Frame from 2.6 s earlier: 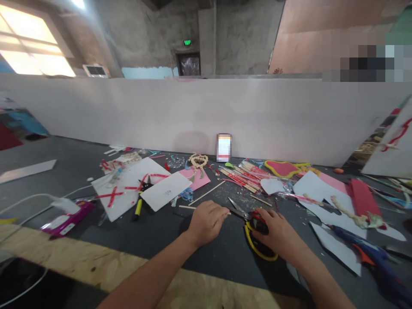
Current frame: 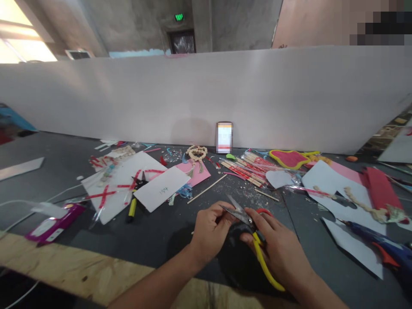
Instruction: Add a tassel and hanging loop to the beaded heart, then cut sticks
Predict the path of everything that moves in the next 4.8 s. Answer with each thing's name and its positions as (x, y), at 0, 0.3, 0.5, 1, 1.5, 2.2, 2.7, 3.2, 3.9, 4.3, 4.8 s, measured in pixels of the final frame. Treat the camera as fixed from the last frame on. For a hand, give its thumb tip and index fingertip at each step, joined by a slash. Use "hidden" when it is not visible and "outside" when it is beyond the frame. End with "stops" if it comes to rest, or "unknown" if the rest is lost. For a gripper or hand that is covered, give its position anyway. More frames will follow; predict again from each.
left hand: (235, 212)/(239, 217) (236, 218)/(237, 226) (237, 220)/(238, 226) (236, 214)/(238, 221) (238, 221)/(239, 226) (237, 219)/(237, 225) (239, 218)/(239, 223) (235, 220)/(239, 224) (240, 217)/(238, 220) (235, 219)/(237, 221) (239, 223)/(236, 224)
right hand: (246, 233)/(245, 209) (239, 249)/(243, 211) (241, 244)/(242, 212) (244, 233)/(244, 211) (241, 237)/(243, 215) (238, 245)/(244, 213) (244, 233)/(245, 220) (238, 243)/(243, 214) (243, 232)/(246, 222) (235, 245)/(243, 214) (243, 236)/(246, 224)

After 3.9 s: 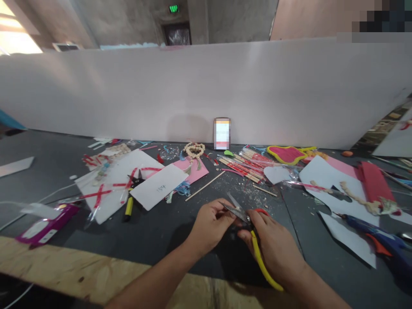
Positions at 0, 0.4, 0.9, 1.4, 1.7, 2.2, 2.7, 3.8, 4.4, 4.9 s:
scissors with yellow and red handles: (251, 227) (250, 227) (251, 231) (251, 233) (251, 234) (252, 235) (254, 230) (295, 207) stops
left hand: (239, 213)/(237, 216) (234, 215)/(236, 217) (238, 219)/(235, 220) (235, 214)/(236, 221) (235, 213)/(236, 219) (236, 213)/(236, 220) (235, 215)/(238, 219) (242, 222)/(245, 225) (243, 224)/(244, 228) (240, 220)/(245, 224)
right hand: (242, 227)/(245, 218) (234, 241)/(242, 210) (242, 232)/(245, 220) (241, 232)/(244, 230) (241, 233)/(243, 233) (243, 235)/(241, 231) (244, 239)/(243, 217) (271, 208)/(273, 217) (248, 217)/(253, 232) (251, 211)/(254, 230)

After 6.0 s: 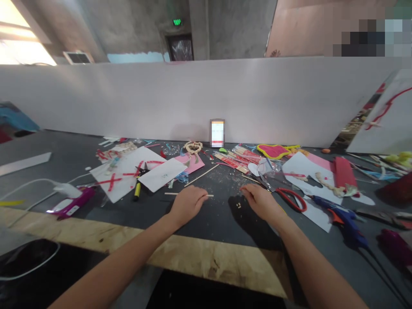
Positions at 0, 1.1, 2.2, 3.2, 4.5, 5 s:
scissors with yellow and red handles: (276, 191) (276, 191) (276, 191) (307, 182) (246, 201) (243, 202)
thin wooden stick: (189, 195) (188, 199) (188, 201) (188, 201) (211, 186) (214, 188)
left hand: (207, 195)/(207, 197) (205, 202)/(204, 204) (202, 205)/(203, 210) (202, 206)/(204, 208) (223, 181)/(228, 181) (228, 182)/(230, 189)
right hand: (243, 191)/(241, 194) (265, 177)/(263, 175) (269, 174)/(271, 184) (306, 185)/(299, 180) (233, 204)/(240, 186) (231, 205)/(236, 185)

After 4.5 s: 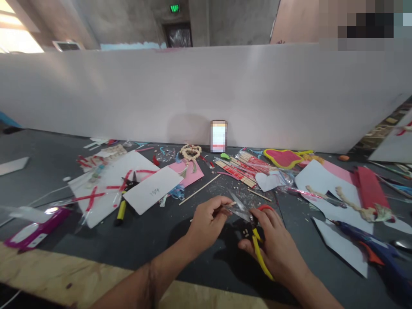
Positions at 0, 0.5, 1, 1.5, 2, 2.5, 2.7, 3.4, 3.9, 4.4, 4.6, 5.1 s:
scissors with yellow and red handles: (254, 227) (251, 229) (250, 237) (251, 236) (252, 238) (253, 239) (250, 236) (253, 241) (250, 235) (252, 240) (254, 240) (251, 236)
thin wooden stick: (212, 215) (215, 220) (216, 224) (218, 223) (221, 223) (221, 224) (219, 223) (221, 225) (219, 223) (220, 226) (220, 224) (216, 225)
left hand: (227, 208)/(233, 207) (234, 212)/(237, 221) (235, 213)/(237, 225) (235, 214)/(237, 218) (241, 223)/(236, 229) (239, 219)/(237, 225) (236, 217)/(237, 223) (239, 224)/(238, 231) (237, 221)/(236, 223) (241, 229)/(236, 226) (240, 227)/(236, 226) (234, 223)/(236, 224)
right hand: (240, 238)/(248, 212) (238, 243)/(244, 212) (238, 242)/(241, 214) (245, 235)/(244, 215) (236, 249)/(242, 216) (245, 237)/(245, 221) (242, 236)/(243, 217) (243, 238)/(243, 224) (240, 239)/(243, 217) (238, 245)/(242, 219) (246, 237)/(244, 222) (234, 253)/(242, 217)

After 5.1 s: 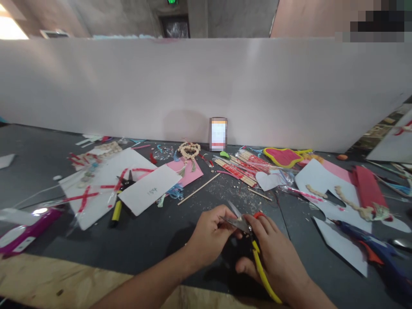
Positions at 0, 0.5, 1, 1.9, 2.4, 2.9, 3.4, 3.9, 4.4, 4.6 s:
scissors with yellow and red handles: (252, 236) (252, 237) (255, 233) (254, 237) (254, 238) (255, 238) (258, 246) (290, 210) (289, 214) (285, 211)
thin wooden stick: (218, 227) (221, 226) (221, 224) (222, 226) (220, 227) (222, 226) (221, 228) (213, 217) (199, 221) (199, 217)
left hand: (237, 225)/(239, 226) (244, 229)/(237, 228) (242, 225)/(239, 225) (240, 226)/(239, 230) (241, 230)/(238, 235) (244, 225)/(239, 230) (241, 223)/(239, 233) (230, 211)/(231, 214) (226, 212)/(230, 212) (226, 211)/(228, 212)
right hand: (236, 255)/(243, 217) (239, 247)/(242, 221) (246, 238)/(246, 219) (246, 239)/(245, 226) (236, 259)/(243, 219) (246, 239)/(247, 229) (245, 243)/(244, 238) (285, 214)/(289, 200) (290, 219)/(297, 212) (283, 210)/(284, 206)

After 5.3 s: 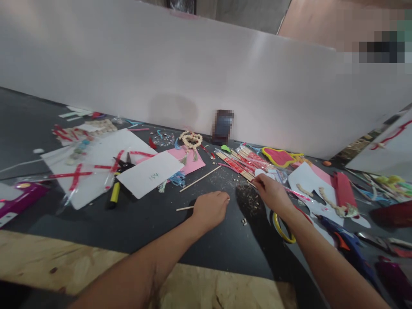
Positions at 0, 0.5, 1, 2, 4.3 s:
scissors with yellow and red handles: (283, 208) (283, 208) (283, 208) (283, 208) (326, 196)
thin wooden stick: (202, 205) (201, 206) (202, 206) (202, 207) (211, 203)
right hand: (256, 183)/(254, 184) (265, 204)/(256, 203) (262, 197)/(257, 197) (246, 220)/(240, 215) (306, 198)/(306, 182)

